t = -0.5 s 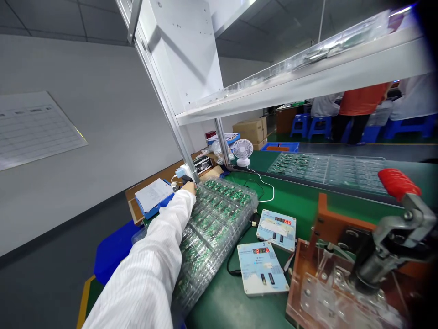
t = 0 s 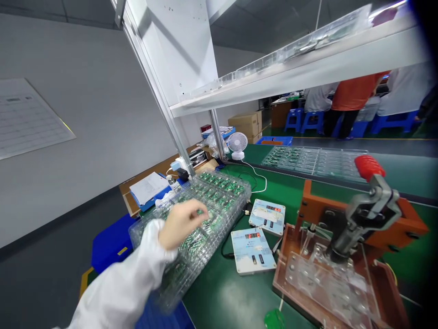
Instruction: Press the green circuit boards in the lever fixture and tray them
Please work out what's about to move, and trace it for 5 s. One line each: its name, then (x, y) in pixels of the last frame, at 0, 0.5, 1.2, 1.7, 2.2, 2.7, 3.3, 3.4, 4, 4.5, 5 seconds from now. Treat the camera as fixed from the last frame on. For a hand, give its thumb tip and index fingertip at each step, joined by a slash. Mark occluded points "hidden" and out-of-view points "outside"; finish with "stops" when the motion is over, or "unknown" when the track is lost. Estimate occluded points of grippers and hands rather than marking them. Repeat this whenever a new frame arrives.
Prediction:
bunch of green circuit boards: (274, 320) outside outside stops
green oval circuit board: hidden hidden outside (354, 307) (338, 297) (336, 295) (337, 293) (337, 293) (340, 295) (338, 291) (336, 290)
green oval circuit board: hidden hidden (301, 321) (274, 307) (276, 303) (305, 275) (305, 273) (304, 273) (307, 275) (305, 270) (304, 273)
left hand: (208, 214)/(207, 215) outside (307, 325)/(308, 313) (279, 297)/(282, 302) (278, 286)/(279, 288) (308, 268)/(312, 264) (307, 261)/(308, 261) (307, 262)/(309, 262) (307, 267)/(305, 264) (302, 266)/(309, 263) (272, 285)/(277, 272)

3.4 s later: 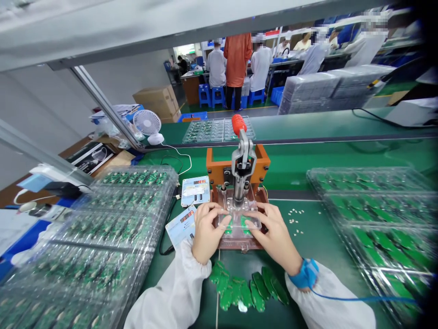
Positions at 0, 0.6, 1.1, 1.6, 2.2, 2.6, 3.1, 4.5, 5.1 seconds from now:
red-handled fixture lever: (239, 125) (239, 125) (239, 125) (239, 125) (232, 118) hidden (238, 255) (251, 224) (250, 223)
left hand: (227, 216)/(228, 215) (228, 220)/(226, 218) (225, 222)/(229, 216) (207, 254)/(208, 241) (201, 269)/(200, 279) (207, 271)/(205, 278) (210, 272)/(207, 277) (198, 238)/(199, 194) (198, 238)/(200, 196)
right hand: (248, 221)/(243, 216) (247, 224)/(245, 219) (248, 224)/(243, 217) (276, 204)/(271, 191) (221, 100)/(222, 108) (240, 205)/(215, 160) (249, 246)/(222, 232) (246, 236)/(241, 241) (244, 236)/(242, 241)

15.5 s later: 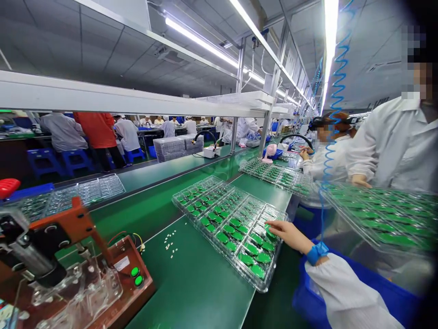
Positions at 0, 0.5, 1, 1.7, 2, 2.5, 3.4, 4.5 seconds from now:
red-handled fixture lever: (7, 188) (7, 188) (7, 188) (7, 188) (7, 188) (7, 188) (7, 188) outside
green oval circuit board: hidden hidden hidden outside outside (109, 303) (98, 306) (86, 308)
right hand: (268, 227)/(266, 228) (258, 225)/(261, 224) (161, 308)/(158, 317) outside outside (109, 321)/(106, 299) (99, 312)/(95, 303) outside

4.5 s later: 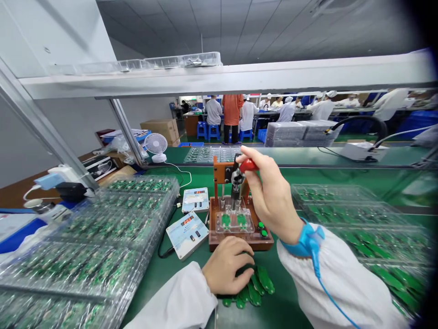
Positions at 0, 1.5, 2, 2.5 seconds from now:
red-handled fixture lever: (248, 165) (244, 183) stops
left hand: (253, 270)/(255, 267) (199, 240)/(199, 204) (196, 238)/(196, 202) (192, 243)/(194, 205)
right hand: (248, 170)/(238, 147) (239, 205)/(237, 188) stops

